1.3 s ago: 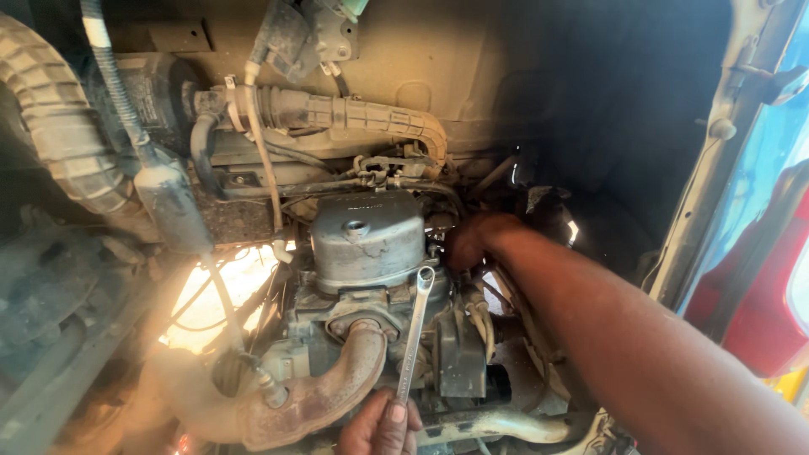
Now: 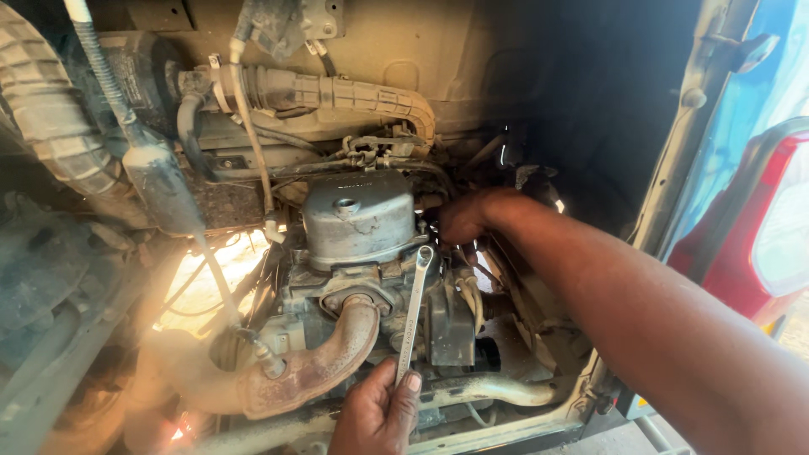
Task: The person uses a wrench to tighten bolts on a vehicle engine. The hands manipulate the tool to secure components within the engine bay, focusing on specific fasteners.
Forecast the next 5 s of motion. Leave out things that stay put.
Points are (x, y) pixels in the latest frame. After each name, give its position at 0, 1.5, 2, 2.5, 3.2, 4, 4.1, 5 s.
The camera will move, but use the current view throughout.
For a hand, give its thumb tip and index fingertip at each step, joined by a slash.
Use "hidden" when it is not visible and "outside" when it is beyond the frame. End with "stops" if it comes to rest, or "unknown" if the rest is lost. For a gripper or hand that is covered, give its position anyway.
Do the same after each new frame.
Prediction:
long silver ring wrench: (411, 322) hidden hidden hidden (411, 336) (461, 269) (473, 253) (464, 267)
right hand: (445, 241)/(454, 250) (461, 233)/(444, 245) (460, 219)/(447, 237) (466, 215)/(458, 239) (457, 216)/(449, 237) (453, 218)/(438, 225) (451, 221)/(434, 227) (458, 218)/(440, 225)

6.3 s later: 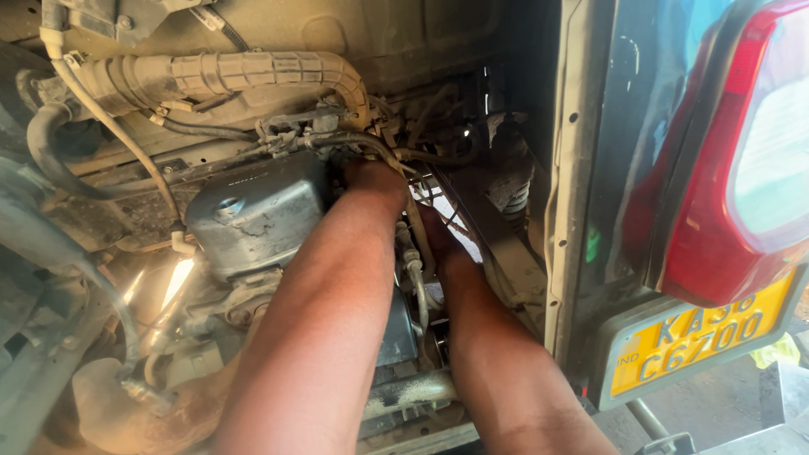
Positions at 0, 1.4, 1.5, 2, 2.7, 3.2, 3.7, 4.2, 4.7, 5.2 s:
long silver ring wrench: hidden (388, 247) (385, 245) (390, 252) (381, 236) (359, 190) (433, 142) (423, 143) (392, 162) (316, 129)
slim steel socket bar: hidden hidden hidden hidden hidden (309, 110) (323, 167) (321, 165) (316, 170) (327, 178)
left hand: (399, 190)/(384, 186) (379, 168)/(373, 162) (378, 167)/(373, 158) (376, 166)/(377, 168) (372, 179)/(388, 148) (293, 89)/(288, 81) (314, 154)/(323, 141) (319, 149)/(333, 142) (314, 141)/(319, 120) (309, 152)/(317, 114)
right hand: (408, 195)/(395, 215) (405, 197)/(392, 211) (410, 189)/(396, 198) (395, 191)/(392, 168) (389, 171)/(391, 164) (370, 203)/(372, 202) (428, 150)/(418, 145) (421, 150)/(407, 151) (397, 174)/(389, 174) (338, 138)/(347, 131)

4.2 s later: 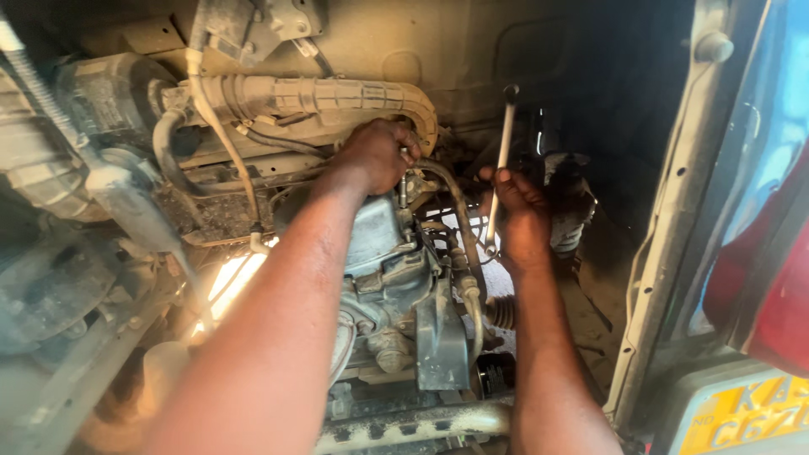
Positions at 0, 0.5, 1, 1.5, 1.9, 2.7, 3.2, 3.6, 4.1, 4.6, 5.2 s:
long silver ring wrench: (501, 169) (469, 184) (412, 149) (442, 132) (458, 123) (412, 177) (434, 129) (437, 175) (450, 175) (416, 204) (437, 129)
slim steel socket bar: (403, 181) (399, 185) (404, 193) (405, 195) (400, 193) (405, 194) (400, 197) (403, 200) (406, 187) (403, 188) (399, 189)
left hand: (404, 166)/(416, 161) (401, 159)/(408, 140) (392, 167)/(402, 133) (403, 162)/(398, 145) (402, 167)/(395, 139) (395, 149)/(402, 129) (404, 164)/(396, 148) (394, 159)/(398, 139) (391, 164)/(398, 143) (391, 169)/(391, 152) (402, 170)/(395, 151)
right hand: (499, 176)/(484, 175) (474, 196)/(464, 195) (433, 159)/(437, 152) (438, 179)/(432, 167) (445, 144)/(448, 137) (405, 184)/(403, 174) (441, 108)/(430, 122) (418, 163)/(416, 154) (428, 176)/(422, 164) (398, 213)/(389, 187) (455, 114)/(444, 115)

